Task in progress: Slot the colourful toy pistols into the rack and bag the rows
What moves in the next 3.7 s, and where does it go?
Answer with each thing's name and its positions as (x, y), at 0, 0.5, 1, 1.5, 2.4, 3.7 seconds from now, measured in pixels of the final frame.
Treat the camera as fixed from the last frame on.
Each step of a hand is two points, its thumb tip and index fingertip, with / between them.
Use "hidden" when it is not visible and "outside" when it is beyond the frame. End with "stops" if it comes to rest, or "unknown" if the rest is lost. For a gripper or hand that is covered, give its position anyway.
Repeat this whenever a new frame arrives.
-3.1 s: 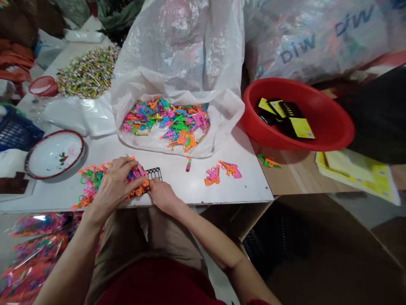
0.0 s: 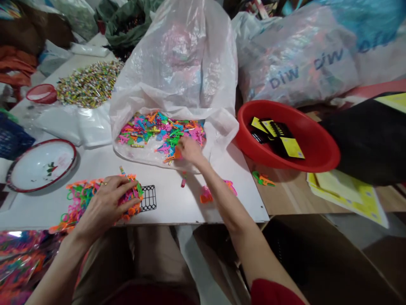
pink toy pistol: hidden hidden (187, 158) (180, 170) (143, 201) (142, 198)
left hand: (139, 199)/(137, 185) (137, 190)/(135, 178) (136, 191)/(136, 180) (137, 188)/(133, 177) (137, 188)/(135, 177) (140, 193)/(136, 182)
right hand: (175, 149)/(173, 149) (186, 143)/(186, 140) (184, 165)/(182, 164) (169, 175)/(171, 169) (145, 201)/(141, 201) (196, 153)/(192, 152)

